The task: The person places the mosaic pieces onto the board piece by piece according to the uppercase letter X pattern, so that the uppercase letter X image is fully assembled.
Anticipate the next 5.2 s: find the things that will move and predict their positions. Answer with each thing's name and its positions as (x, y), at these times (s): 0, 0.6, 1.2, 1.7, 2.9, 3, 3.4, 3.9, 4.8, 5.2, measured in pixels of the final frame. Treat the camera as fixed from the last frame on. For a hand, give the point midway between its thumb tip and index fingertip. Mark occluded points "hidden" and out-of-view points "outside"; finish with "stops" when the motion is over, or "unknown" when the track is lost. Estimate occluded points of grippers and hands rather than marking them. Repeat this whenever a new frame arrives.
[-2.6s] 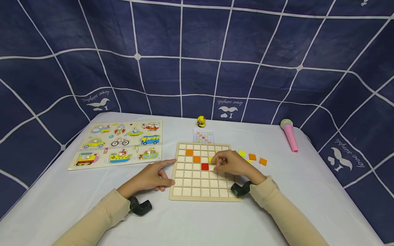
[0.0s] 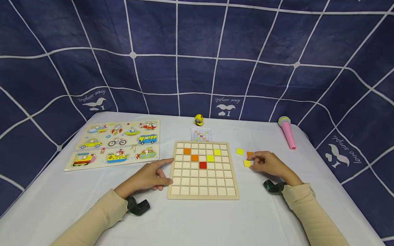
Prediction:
yellow square mosaic tile: (247, 163) (245, 162) (236, 164) (224, 165) (202, 165) (201, 166) (197, 169) (195, 171) stops
right hand: (249, 167) (247, 167) (238, 168) (226, 169) (202, 169) (201, 170) (197, 173) (196, 176) (198, 173) (206, 167)

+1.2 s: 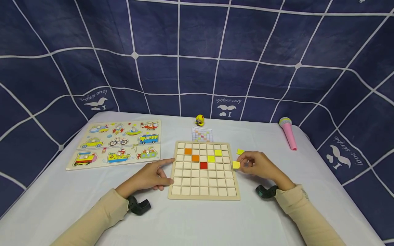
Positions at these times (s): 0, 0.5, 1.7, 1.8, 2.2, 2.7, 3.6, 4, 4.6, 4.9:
yellow square mosaic tile: (236, 165) (225, 165) (203, 166) (202, 166) (198, 169) (196, 172) stops
right hand: (238, 168) (227, 170) (203, 169) (202, 170) (198, 173) (197, 176) (199, 173) (207, 167) (227, 159) (238, 156)

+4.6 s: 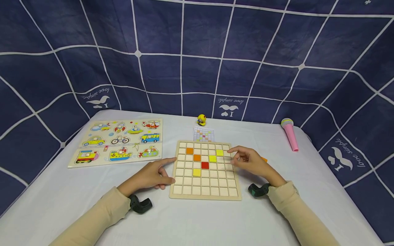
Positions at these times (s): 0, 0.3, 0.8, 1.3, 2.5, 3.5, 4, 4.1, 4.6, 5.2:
orange square mosaic tile: (265, 160) (265, 160) (265, 160) (265, 160) (264, 161) (252, 161) (243, 163) (241, 164) (232, 167) (221, 168)
right hand: (229, 159) (240, 156) (256, 152) (264, 154) (266, 164) (254, 164) (245, 167) (242, 167) (233, 171) (222, 172)

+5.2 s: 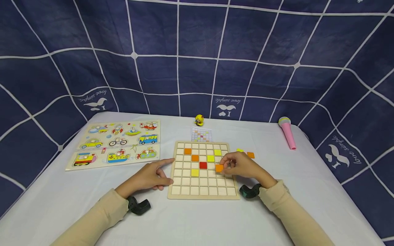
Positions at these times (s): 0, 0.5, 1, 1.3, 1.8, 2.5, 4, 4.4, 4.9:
orange square mosaic tile: (219, 168) (213, 172) stops
yellow square mosaic tile: (240, 150) (240, 150) (240, 150) (240, 150) (240, 150) (240, 150) (238, 149) (233, 150) (226, 153)
right hand: (220, 172) (214, 177) (213, 177) (213, 177) (220, 165) (242, 149) (240, 152) (236, 153) (228, 156)

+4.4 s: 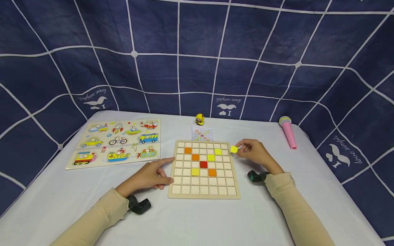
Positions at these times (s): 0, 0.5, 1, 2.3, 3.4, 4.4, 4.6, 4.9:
yellow square mosaic tile: (233, 149) (227, 152) (217, 159) (193, 180) (186, 180) stops
right hand: (236, 152) (229, 156) (219, 163) (194, 183) (187, 185) (212, 171) (220, 166) (231, 161)

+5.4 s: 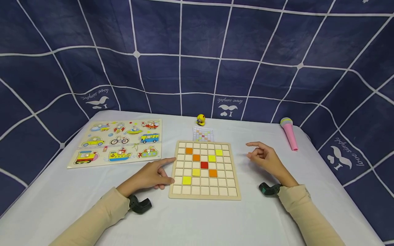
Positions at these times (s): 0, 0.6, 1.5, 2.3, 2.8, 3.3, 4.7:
orange square mosaic tile: (252, 155) (252, 155) (252, 156) (245, 159) (237, 163) (231, 168) (223, 182)
right hand: (246, 152) (255, 153) (255, 158) (248, 163) (240, 167) (233, 173) (225, 186)

